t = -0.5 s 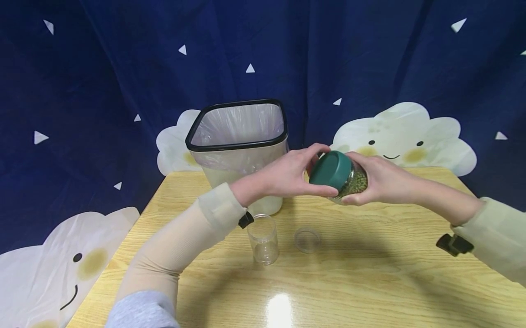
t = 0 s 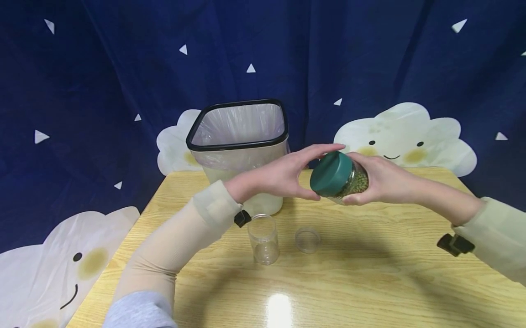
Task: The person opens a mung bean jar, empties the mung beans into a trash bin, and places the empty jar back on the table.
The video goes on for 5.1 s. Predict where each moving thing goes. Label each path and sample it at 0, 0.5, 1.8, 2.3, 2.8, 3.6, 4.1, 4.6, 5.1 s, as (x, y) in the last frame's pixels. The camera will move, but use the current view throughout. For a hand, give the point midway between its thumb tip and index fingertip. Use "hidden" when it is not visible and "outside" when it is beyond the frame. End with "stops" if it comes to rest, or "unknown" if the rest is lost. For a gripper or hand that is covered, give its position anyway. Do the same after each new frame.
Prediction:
glass jar of mung beans: (351, 180) (349, 180) (342, 182) stops
dark green jar lid: (331, 174) (327, 171) (258, 196) (220, 205) (208, 225) (215, 242) (216, 243) (209, 243) (209, 243)
left hand: (334, 174) (332, 172) (266, 196) (228, 208) (212, 228) (216, 243) (216, 244) (216, 210) (216, 167)

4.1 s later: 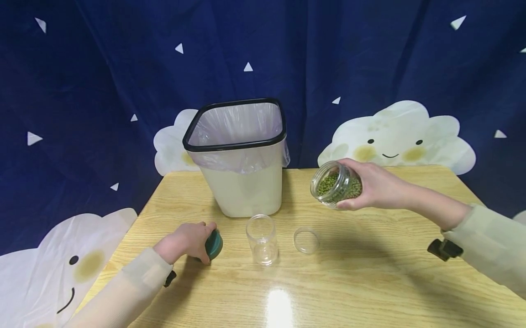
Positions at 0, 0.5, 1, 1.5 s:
left hand: (215, 245) (214, 211) (213, 168) (214, 130)

